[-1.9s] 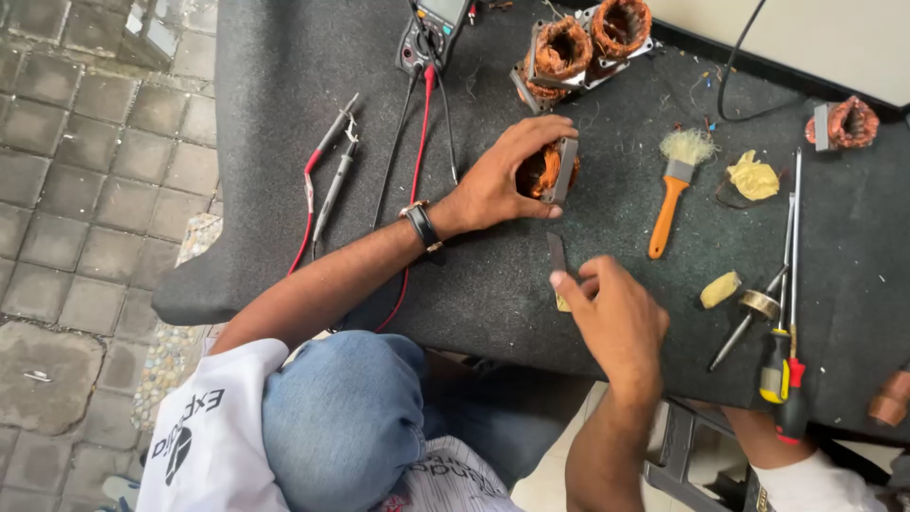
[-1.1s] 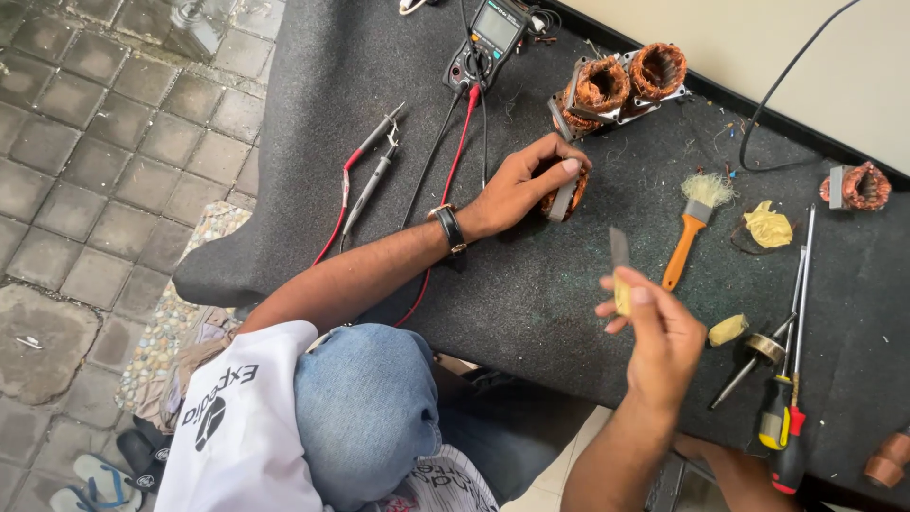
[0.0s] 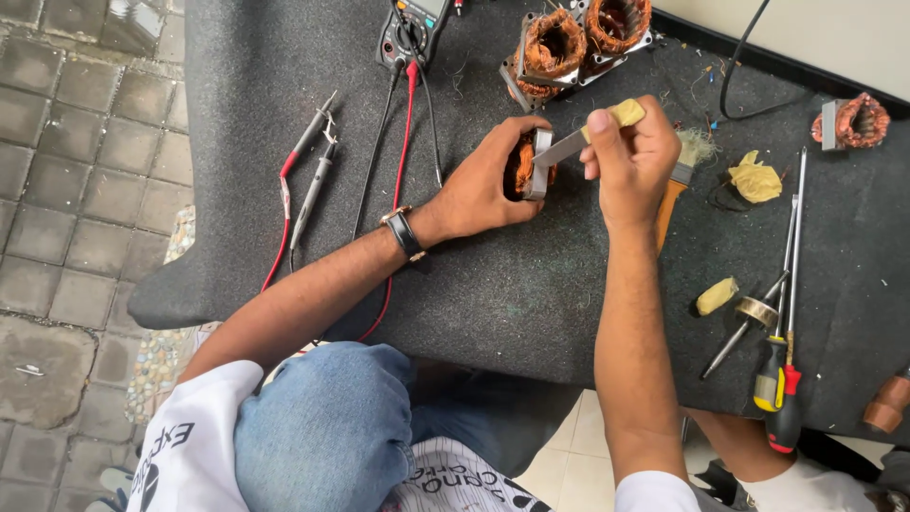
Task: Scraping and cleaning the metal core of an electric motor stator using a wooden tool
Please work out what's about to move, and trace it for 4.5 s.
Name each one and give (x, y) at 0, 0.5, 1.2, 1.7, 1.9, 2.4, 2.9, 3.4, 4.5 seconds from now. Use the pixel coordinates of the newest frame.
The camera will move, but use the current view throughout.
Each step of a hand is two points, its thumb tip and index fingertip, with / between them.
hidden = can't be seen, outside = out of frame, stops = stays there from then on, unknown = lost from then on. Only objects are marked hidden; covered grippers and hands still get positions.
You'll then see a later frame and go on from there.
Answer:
scraper blade with yellow handle: (590, 132) (596, 137) (582, 163) (592, 167) (600, 163) (589, 171) (576, 181) (581, 185) (575, 190)
left hand: (538, 204)/(545, 128) (521, 208)/(558, 125) (511, 207)/(556, 122) (513, 206)/(558, 128) (516, 207)/(559, 130) stops
right hand: (597, 111)/(608, 131) (606, 116)/(606, 137) (552, 143)/(562, 174) (564, 146)/(568, 173) (575, 140)/(576, 167) (559, 151)/(559, 174) (550, 158)/(551, 183) (558, 160)/(559, 184) (554, 165)/(555, 187)

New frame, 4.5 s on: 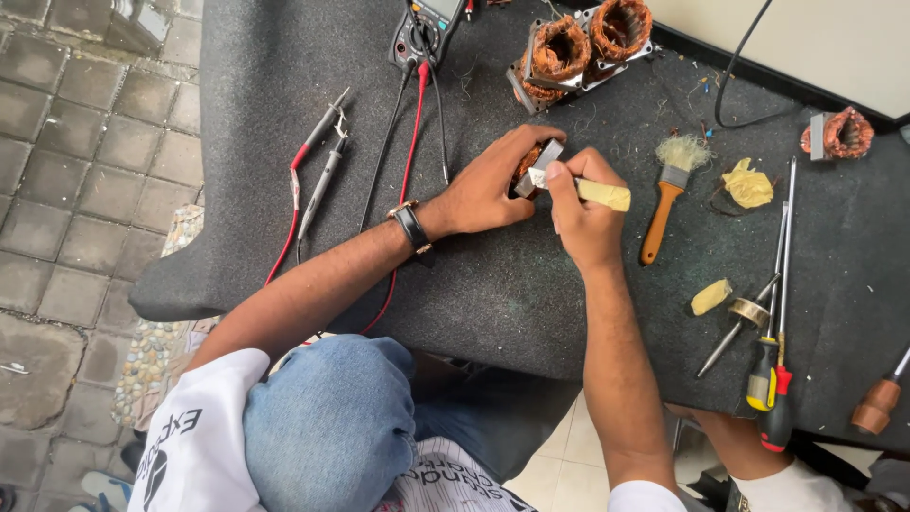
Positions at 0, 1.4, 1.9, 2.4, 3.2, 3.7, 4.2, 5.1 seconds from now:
scraper blade with yellow handle: (579, 188) (580, 194) (589, 185) (607, 171) (611, 170) (607, 177) stops
right hand: (559, 163)/(559, 184) (556, 168)/(555, 193) (568, 163)/(564, 180) (588, 148)/(582, 170) (593, 144)/(584, 169) (592, 149)/(584, 173) stops

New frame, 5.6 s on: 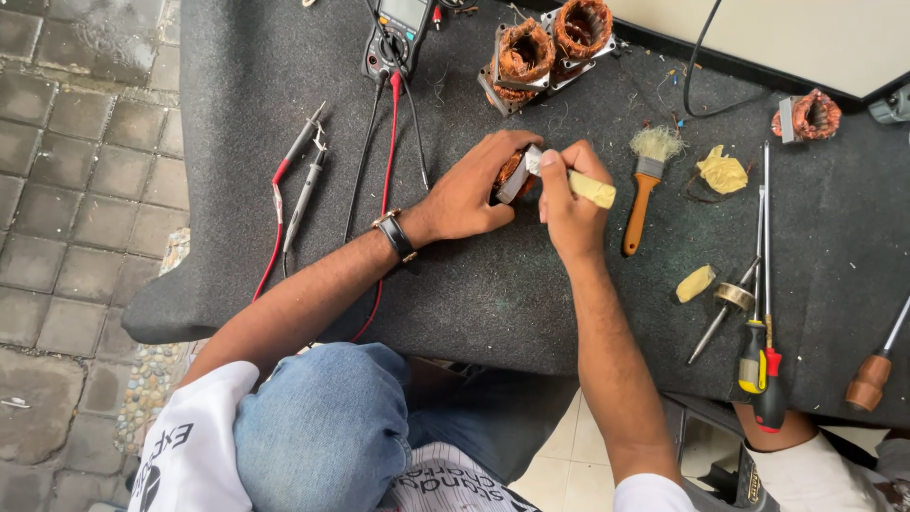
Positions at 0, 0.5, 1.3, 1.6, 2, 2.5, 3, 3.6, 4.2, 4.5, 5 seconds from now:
scraper blade with yellow handle: (570, 179) (577, 176) (575, 177) (569, 183) (553, 190) (572, 182) (561, 186) (555, 190) (551, 193) (550, 193) (576, 179)
right hand: (549, 155)/(545, 177) (558, 150)/(553, 172) (554, 150)/(549, 175) (545, 157)/(542, 183) (523, 169)/(527, 193) (547, 160)/(547, 184) (535, 167)/(535, 192) (527, 171)/(531, 196) (523, 173)/(526, 197) (520, 174)/(525, 199) (552, 159)/(552, 182)

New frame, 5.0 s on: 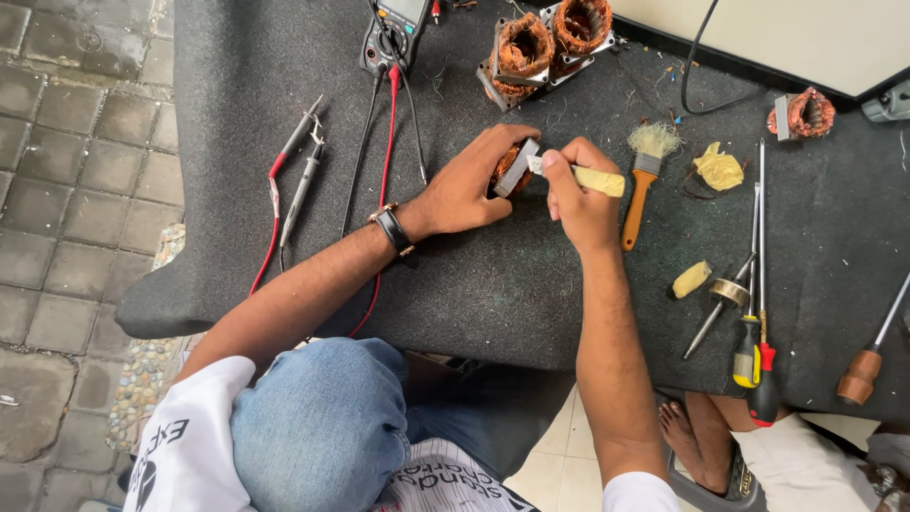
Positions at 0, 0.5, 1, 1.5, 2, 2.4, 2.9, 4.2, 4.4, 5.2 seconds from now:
copper-wound motor stator: (513, 168) (513, 168) (522, 213) (516, 196) (509, 166) (503, 167) (505, 188) (489, 216) (491, 217) (492, 232)
scraper blade with yellow handle: (574, 175) (646, 157) (605, 158) (598, 161) (593, 162) (586, 161) (580, 165) stops
left hand: (499, 203)/(539, 132) (499, 202)/(539, 131) (536, 241)/(551, 200) (529, 230)/(561, 163) (525, 198)/(530, 106) (523, 194)/(530, 141) (526, 197)/(533, 161) (497, 164)/(521, 197) (515, 203)/(529, 186) (518, 183)/(539, 210)
right hand: (551, 154)/(550, 177) (634, 128)/(620, 144) (594, 133)/(588, 156) (587, 134)/(583, 155) (581, 135)/(578, 158) (572, 137)/(572, 161) (564, 140)/(568, 164) (559, 143)/(561, 165) stops

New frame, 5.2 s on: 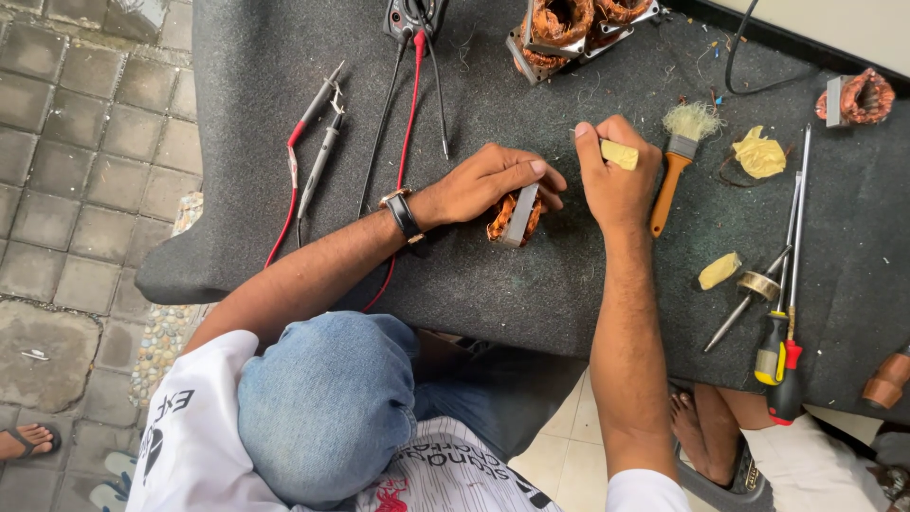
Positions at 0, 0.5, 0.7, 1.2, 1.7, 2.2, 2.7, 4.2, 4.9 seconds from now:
copper-wound motor stator: (516, 215) (515, 220) (520, 185) (537, 167) (532, 158) stops
scraper blade with yellow handle: (604, 148) (602, 149) (601, 150) (641, 147) (601, 161) (591, 162) (612, 154) (598, 163) (582, 170)
left hand: (546, 164)/(566, 193) (547, 160)/(542, 208) (523, 128)/(533, 161) (537, 201)/(551, 112) (544, 188)/(549, 119) stops
right hand: (587, 125)/(592, 149) (583, 125)/(590, 149) (583, 126)/(589, 148) (626, 117)/(611, 145) (577, 133)/(574, 166) (563, 139)/(559, 165) (591, 128)/(580, 154) (573, 140)/(566, 165) (556, 146)/(551, 170)

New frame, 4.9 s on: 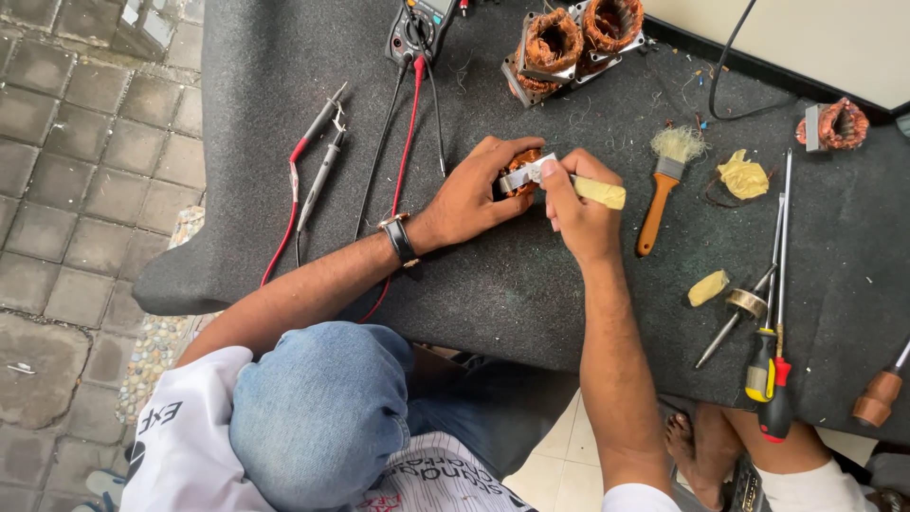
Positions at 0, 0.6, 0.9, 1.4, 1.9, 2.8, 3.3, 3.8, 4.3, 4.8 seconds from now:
scraper blade with yellow handle: (574, 185) (603, 173) (574, 186) (598, 176) (603, 176) (570, 188) (559, 194) (564, 191) (586, 182) (595, 180)
right hand: (549, 162)/(545, 185) (580, 150)/(574, 174) (547, 163)/(544, 187) (574, 154)/(566, 177) (581, 153)/(572, 176) (544, 168)/(540, 191) (531, 173)/(529, 196) (536, 171)/(535, 197) (561, 160)/(555, 186) (570, 158)/(563, 183)

